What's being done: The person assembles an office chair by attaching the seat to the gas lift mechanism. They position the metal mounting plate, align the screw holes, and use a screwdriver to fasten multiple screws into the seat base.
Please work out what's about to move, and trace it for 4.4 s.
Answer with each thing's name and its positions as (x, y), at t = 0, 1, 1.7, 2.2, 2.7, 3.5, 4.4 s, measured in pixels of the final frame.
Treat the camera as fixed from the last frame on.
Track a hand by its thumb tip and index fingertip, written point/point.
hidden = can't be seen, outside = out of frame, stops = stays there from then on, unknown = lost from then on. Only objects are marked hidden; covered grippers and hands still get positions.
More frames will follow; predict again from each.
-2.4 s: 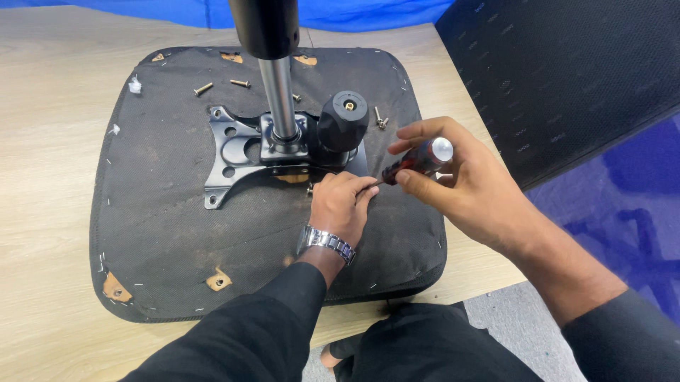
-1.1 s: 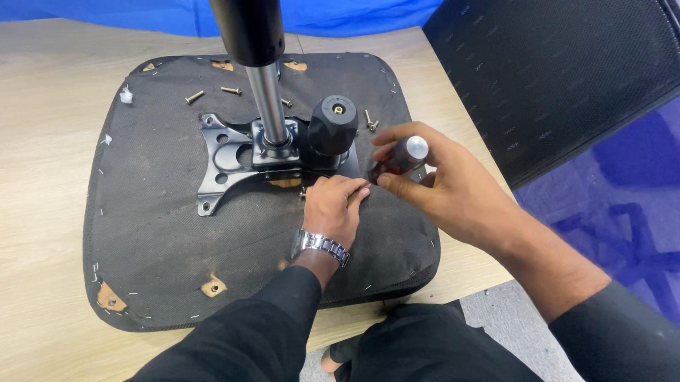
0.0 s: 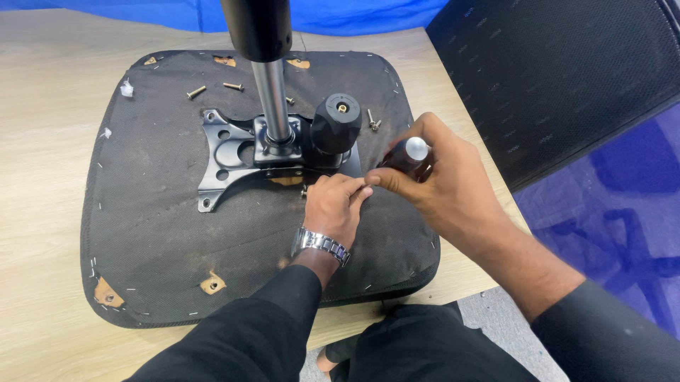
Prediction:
right hand: (371, 178)/(394, 157) (380, 171)/(407, 150) (376, 181)/(377, 151) (380, 178)/(384, 150) (382, 177)/(387, 153) (377, 172)/(400, 148) (376, 171)/(400, 147)

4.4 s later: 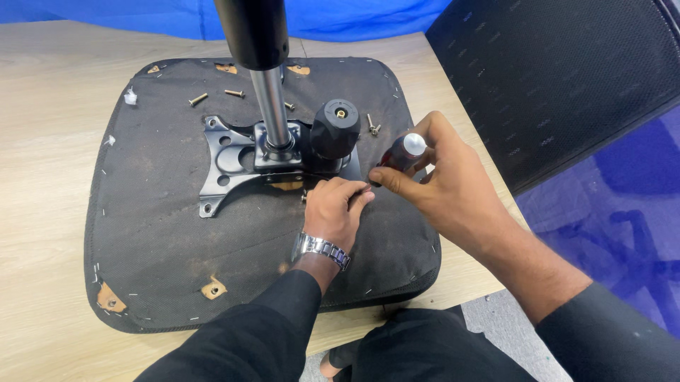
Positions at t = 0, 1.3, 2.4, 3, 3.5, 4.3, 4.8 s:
right hand: (376, 177)/(400, 153) (370, 185)/(388, 161) (380, 179)/(390, 148) (372, 177)/(377, 151) (372, 182)/(382, 155) (368, 183)/(391, 160) (379, 173)/(407, 148)

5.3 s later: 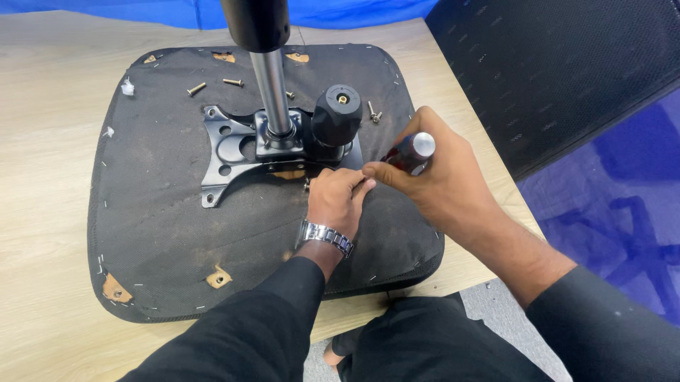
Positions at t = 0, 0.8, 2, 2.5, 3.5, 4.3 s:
right hand: (374, 172)/(397, 148) (369, 180)/(377, 153) (377, 171)/(386, 143) (382, 170)/(383, 143) (380, 175)/(389, 151) (384, 173)/(390, 152)

